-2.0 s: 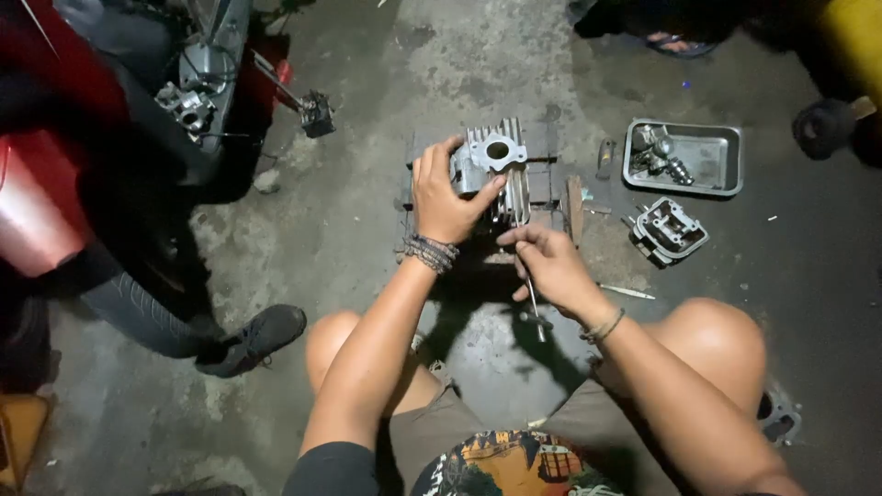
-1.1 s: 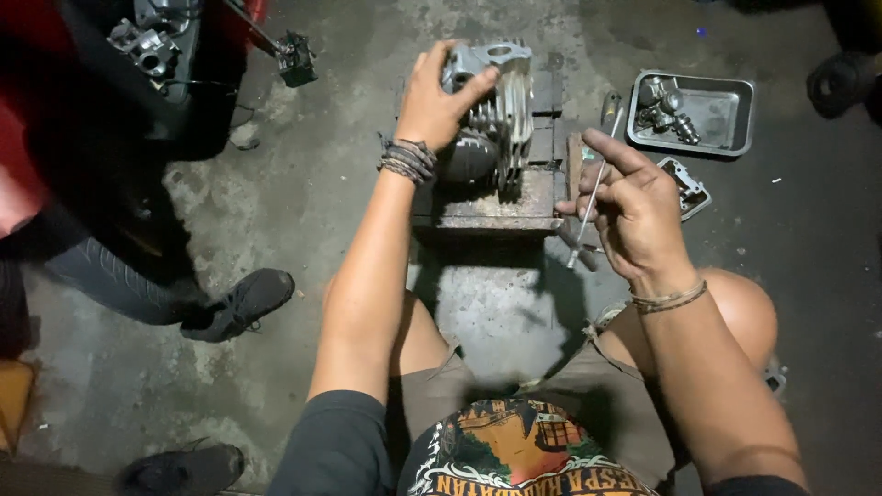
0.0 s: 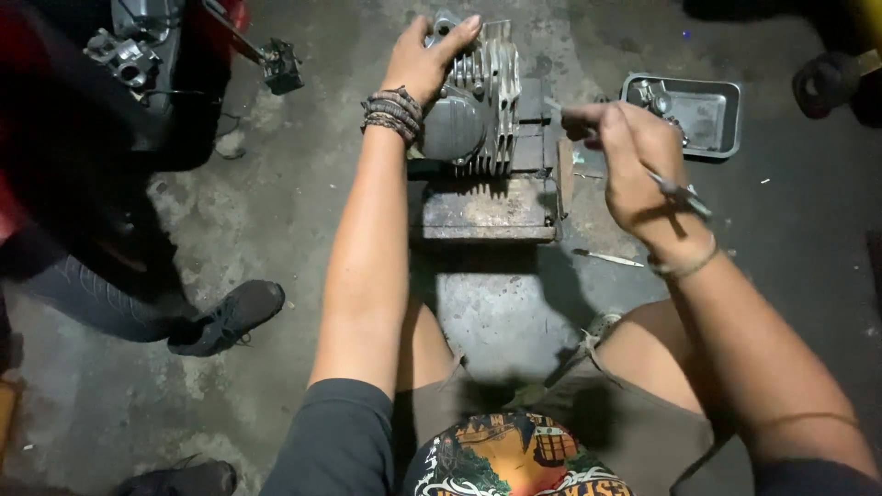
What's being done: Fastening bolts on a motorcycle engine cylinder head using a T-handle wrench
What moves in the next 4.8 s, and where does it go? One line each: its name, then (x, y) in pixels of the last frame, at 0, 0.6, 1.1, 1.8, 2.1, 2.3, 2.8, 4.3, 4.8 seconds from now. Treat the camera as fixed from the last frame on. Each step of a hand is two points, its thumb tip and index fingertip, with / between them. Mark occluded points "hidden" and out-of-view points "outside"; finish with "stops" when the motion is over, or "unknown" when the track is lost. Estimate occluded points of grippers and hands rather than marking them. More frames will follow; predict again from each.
steel T-handle wrench: (637, 164) (583, 154) (574, 162) (552, 159) (546, 166) (552, 169) (543, 176) (540, 186) (570, 163)
left hand: (472, 28)/(431, 26) (458, 19)/(430, 26) (448, 15)/(420, 14) (469, 54)/outside (468, 50)/(422, 2) (462, 53)/(419, 5) (466, 58)/(411, 2) (471, 60)/(421, 6) (473, 64)/(423, 9)
right hand: (605, 114)/(567, 115) (556, 138)/(540, 104) (546, 142)/(533, 102) (525, 140)/(514, 98) (528, 149)/(519, 116) (532, 146)/(516, 109) (527, 147)/(515, 97) (524, 154)/(515, 121) (538, 139)/(524, 122)

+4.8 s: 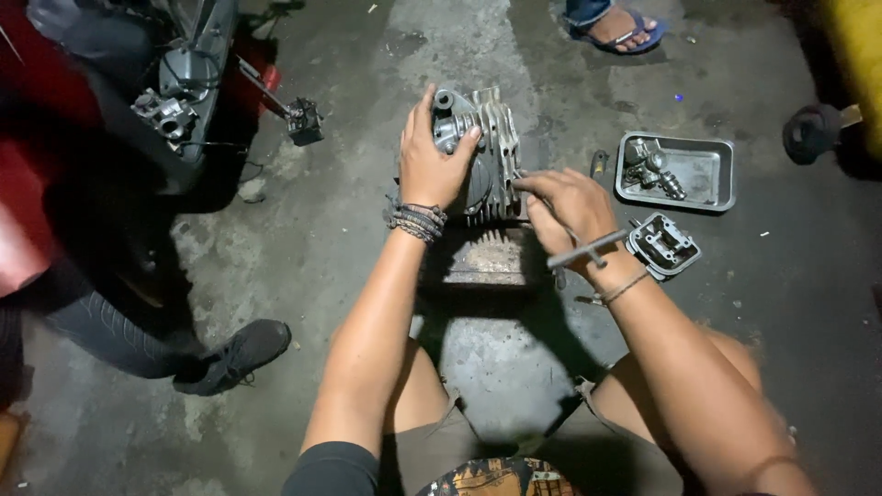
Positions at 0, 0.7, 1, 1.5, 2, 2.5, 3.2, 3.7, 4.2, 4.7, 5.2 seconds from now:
steel T-handle wrench: (564, 225) (565, 218) (561, 227) (555, 236) (565, 242) (553, 242) (561, 244) (550, 233) stops
right hand: (534, 203)/(521, 186) (538, 197)/(523, 178) (535, 204)/(523, 182) (534, 215)/(525, 193) (537, 219)/(528, 200) (526, 218)/(516, 206) (526, 216)/(515, 203) (526, 205)/(514, 177) (523, 207)/(513, 181) (523, 210)/(515, 192) (524, 203)/(513, 182)

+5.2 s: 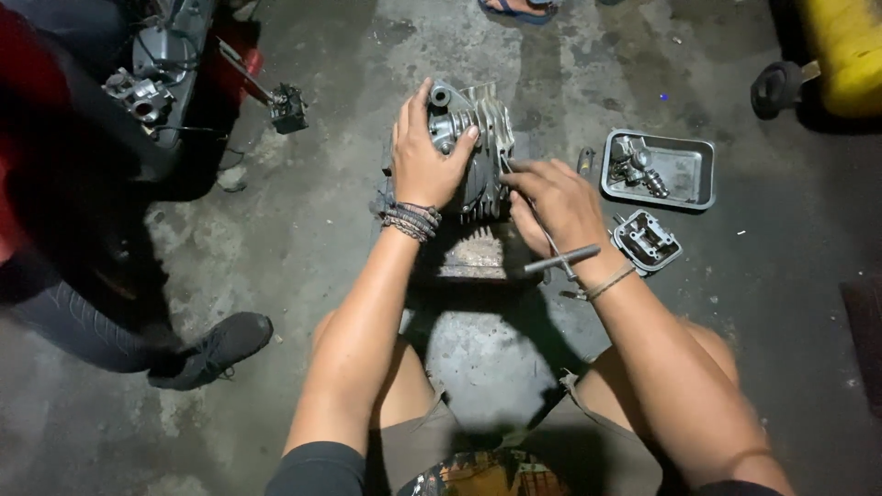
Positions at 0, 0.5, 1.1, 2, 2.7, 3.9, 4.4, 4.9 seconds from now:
left hand: (471, 130)/(427, 80) (475, 127)/(429, 78) (476, 141)/(430, 88) (479, 133)/(432, 82) (447, 119)/(434, 79) (448, 131)/(432, 81) (457, 126)/(430, 81) (466, 125)/(432, 78)
right hand: (518, 198)/(508, 177) (514, 203)/(512, 197) (513, 205)/(506, 192) (517, 207)/(510, 196) (515, 207)/(510, 194) (529, 211)/(524, 195) (528, 197)/(521, 183) (529, 200)/(521, 186)

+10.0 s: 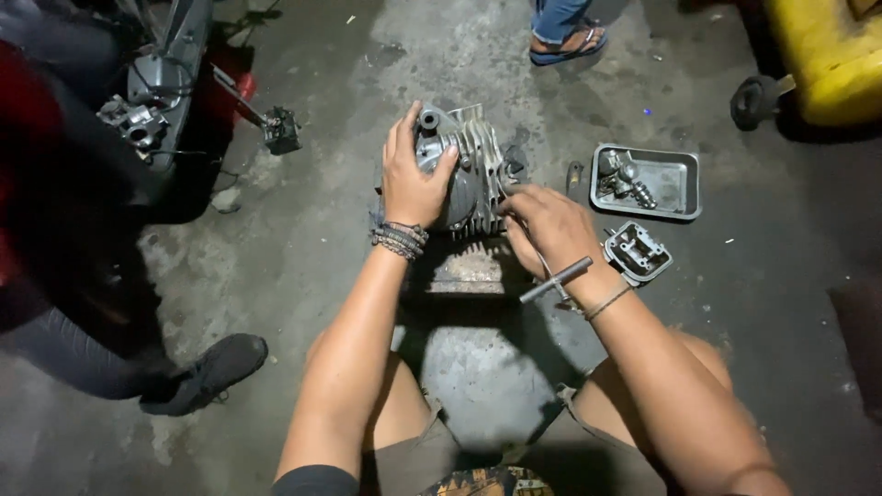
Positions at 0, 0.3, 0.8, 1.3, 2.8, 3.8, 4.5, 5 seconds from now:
steel T-handle wrench: (537, 252) (547, 267) (554, 263) (542, 262) (548, 257) (534, 249) (547, 256) (525, 264)
left hand: (457, 151)/(419, 103) (455, 150)/(418, 102) (448, 144)/(416, 102) (448, 136)/(416, 100) (458, 155)/(434, 109) (459, 155)/(440, 114) stops
right hand: (505, 221)/(504, 213) (511, 243)/(515, 239) (524, 248)/(519, 237) (515, 242)/(510, 226) (511, 239)/(506, 231) (506, 236)/(504, 225) (517, 241)/(513, 232) (512, 242)/(512, 233)

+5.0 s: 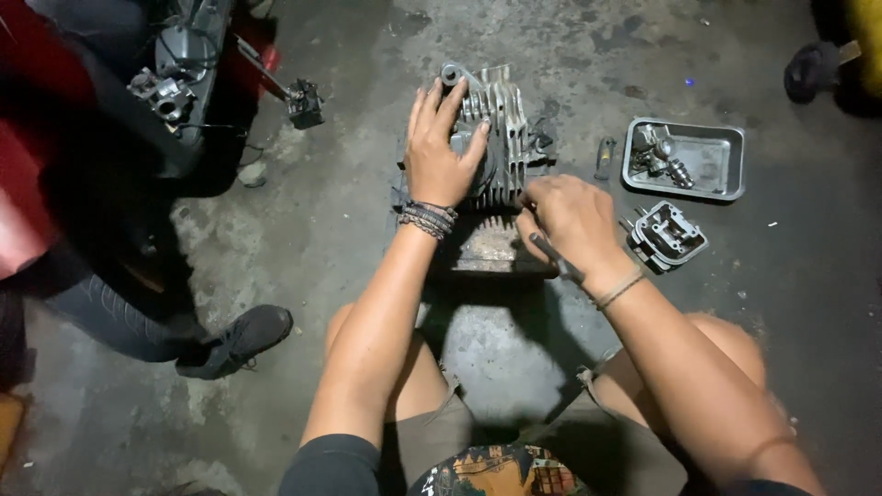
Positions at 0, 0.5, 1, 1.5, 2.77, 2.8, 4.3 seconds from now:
steel T-handle wrench: (546, 240) (553, 233) (556, 228) (571, 223) (571, 223) (576, 221) (557, 212)
right hand: (533, 216)/(534, 206) (532, 211)/(532, 201) (536, 207)/(534, 202) (539, 209)/(533, 207) (544, 206)/(536, 173) (545, 207)/(537, 173) (534, 199)/(532, 182)

